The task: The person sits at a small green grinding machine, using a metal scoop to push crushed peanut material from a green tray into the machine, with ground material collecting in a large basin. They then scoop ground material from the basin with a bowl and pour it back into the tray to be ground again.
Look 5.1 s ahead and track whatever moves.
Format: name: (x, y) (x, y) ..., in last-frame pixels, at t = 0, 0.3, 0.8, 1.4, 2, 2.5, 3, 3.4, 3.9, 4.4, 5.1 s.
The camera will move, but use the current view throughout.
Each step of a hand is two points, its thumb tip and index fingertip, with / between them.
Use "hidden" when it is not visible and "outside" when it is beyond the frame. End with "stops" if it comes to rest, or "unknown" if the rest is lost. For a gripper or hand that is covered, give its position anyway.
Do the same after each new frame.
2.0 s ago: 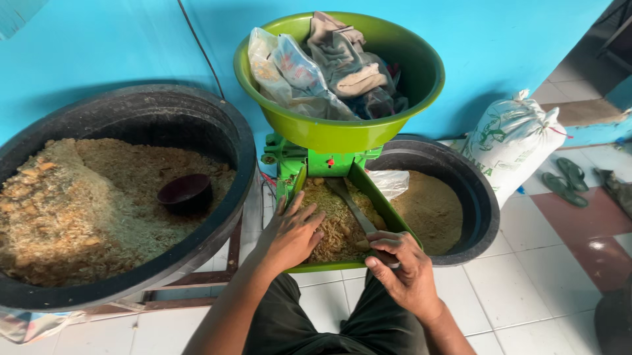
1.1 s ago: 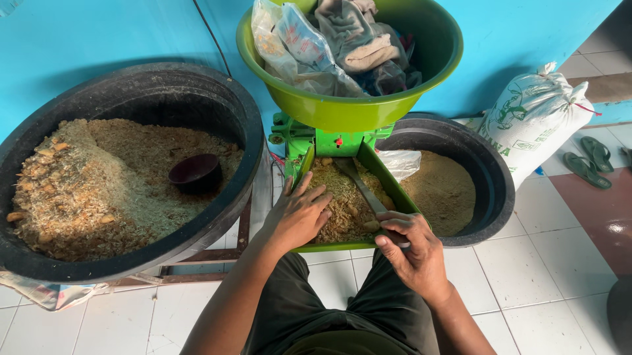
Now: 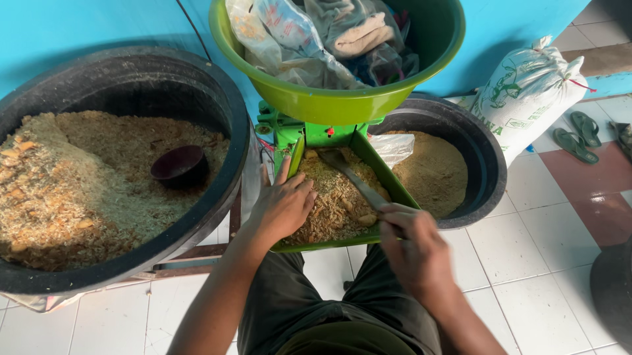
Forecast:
long-handled spatula scoop: (366, 192) (360, 193) (349, 185) (382, 179) (369, 190) (370, 194) (354, 183) (358, 187) (378, 181) (370, 181) (345, 195)
right hand: (382, 221)/(389, 212) (378, 224)/(386, 216) (357, 217)/(362, 208) (398, 204)/(412, 193) (388, 223)/(401, 217) (389, 221)/(404, 212) (360, 212)/(367, 204) (376, 219)/(386, 209) (405, 212)/(411, 204) (387, 209)/(396, 201) (363, 227)/(376, 221)

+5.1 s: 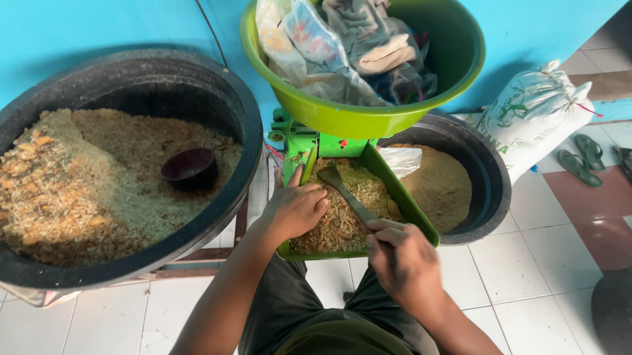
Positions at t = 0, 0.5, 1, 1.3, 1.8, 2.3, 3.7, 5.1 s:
long-handled spatula scoop: (357, 207) (359, 214) (355, 214) (372, 194) (360, 198) (410, 205) (370, 201) (383, 195)
left hand: (324, 201)/(323, 193) (320, 203)/(322, 195) (317, 204)/(317, 198) (318, 206)/(319, 196) (319, 206)/(320, 198) (322, 211)/(329, 195) (318, 207)/(320, 196) (311, 207)/(316, 203)
right hand: (373, 239)/(387, 234) (371, 245)/(387, 245) (368, 250)/(387, 248) (394, 212)/(410, 210) (364, 223)/(379, 218) (460, 246)/(477, 234) (390, 232)/(407, 230) (394, 225)/(408, 223)

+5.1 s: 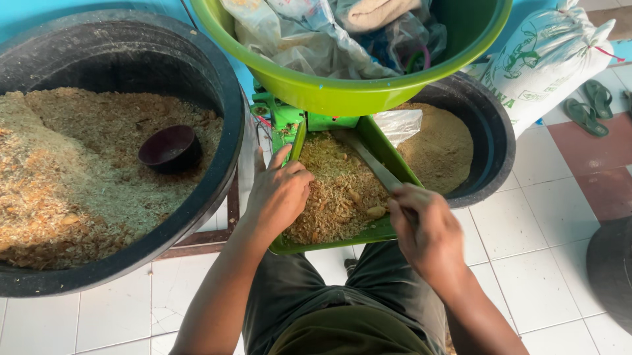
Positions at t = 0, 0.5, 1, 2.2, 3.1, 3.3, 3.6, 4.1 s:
long-handled spatula scoop: (382, 174) (373, 193) (354, 180) (380, 178) (371, 177) (373, 180) (360, 183) (438, 187)
left hand: (304, 186)/(310, 181) (304, 195)/(303, 187) (307, 195)/(305, 186) (303, 175)/(308, 167) (305, 185)/(304, 175) (306, 185)/(308, 173) (306, 187)/(310, 175) (321, 178)/(331, 171)
right hand: (396, 206)/(412, 205) (399, 228)/(424, 224) (363, 222)/(376, 211) (387, 210)/(401, 203) (394, 203)/(413, 202) (391, 205)/(411, 205) (369, 214)/(382, 212) (494, 215)/(518, 209)

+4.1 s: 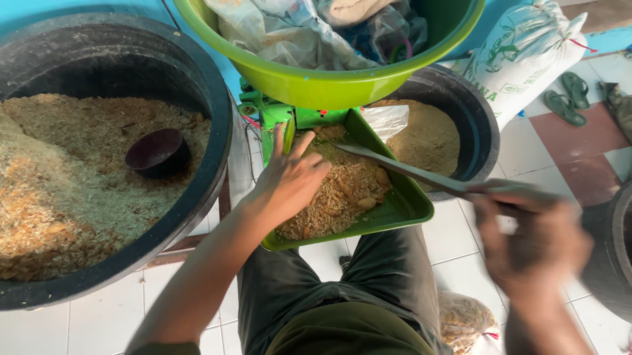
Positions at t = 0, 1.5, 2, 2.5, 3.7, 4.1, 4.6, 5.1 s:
long-handled spatula scoop: (427, 177) (421, 179) (386, 176) (390, 181) (354, 187) (378, 194) (432, 194) (384, 168)
left hand: (312, 176)/(322, 168) (350, 178)/(353, 172) (277, 147)/(291, 144) (292, 148)/(297, 143) (295, 148)/(296, 145) (295, 151)/(298, 147) (252, 140)/(252, 136) (271, 192)/(284, 190)
right hand: (481, 202)/(503, 195) (447, 203)/(467, 194) (402, 208)/(416, 202) (412, 212)/(428, 205) (367, 213)/(386, 205) (417, 226)/(436, 223) (483, 223)/(518, 221) (407, 201)/(420, 193)

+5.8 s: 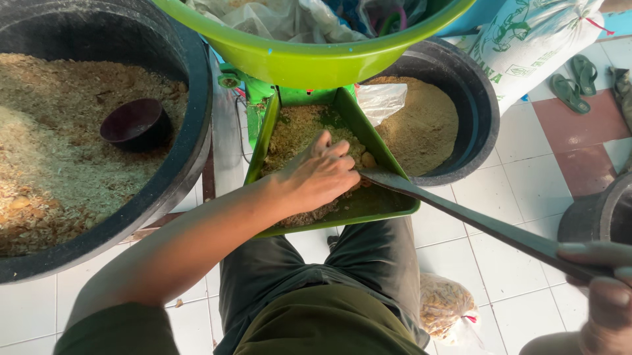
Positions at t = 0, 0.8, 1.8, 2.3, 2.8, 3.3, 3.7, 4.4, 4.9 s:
long-handled spatula scoop: (472, 218) (404, 175) (348, 164) (339, 153) (348, 167) (353, 174) (334, 161) (417, 192) (425, 204)
left hand: (345, 180)/(338, 183) (314, 184)/(311, 178) (282, 170)/(286, 166) (297, 170)/(294, 163) (279, 118)/(284, 113) (273, 132)/(271, 136) (274, 133)/(277, 135) (313, 110)/(311, 108) (306, 116)/(307, 116)
right hand: (608, 287)/(590, 277) (438, 198)/(468, 197) (360, 202)/(372, 195) (349, 198)/(355, 189) (376, 211)/(382, 201) (372, 215)/(381, 206) (345, 201)/(349, 192) (468, 250)/(482, 236) (467, 258)/(481, 247)

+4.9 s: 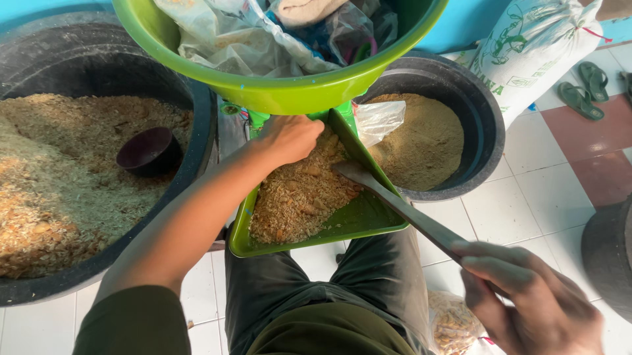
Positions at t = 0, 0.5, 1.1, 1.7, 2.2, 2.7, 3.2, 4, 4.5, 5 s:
long-handled spatula scoop: (417, 219) (369, 183) (377, 172) (361, 172) (337, 190) (363, 193) (338, 195) (362, 190) (370, 177) (373, 184)
left hand: (306, 137)/(307, 137) (300, 153)/(293, 150) (182, 324)/(179, 325) (182, 290)/(178, 285) (242, 192)/(244, 176) (271, 156)/(273, 152) (264, 178)/(265, 179) (283, 146)/(284, 147) (304, 172)/(321, 167) (297, 182)/(291, 174)
right hand: (461, 272)/(473, 260) (396, 224)/(406, 215) (396, 191)/(411, 181) (388, 202)/(395, 194) (355, 224)/(363, 217) (393, 239)/(405, 232) (364, 238)/(375, 227) (383, 228)/(392, 221) (404, 220)/(412, 211) (401, 216)/(415, 206)

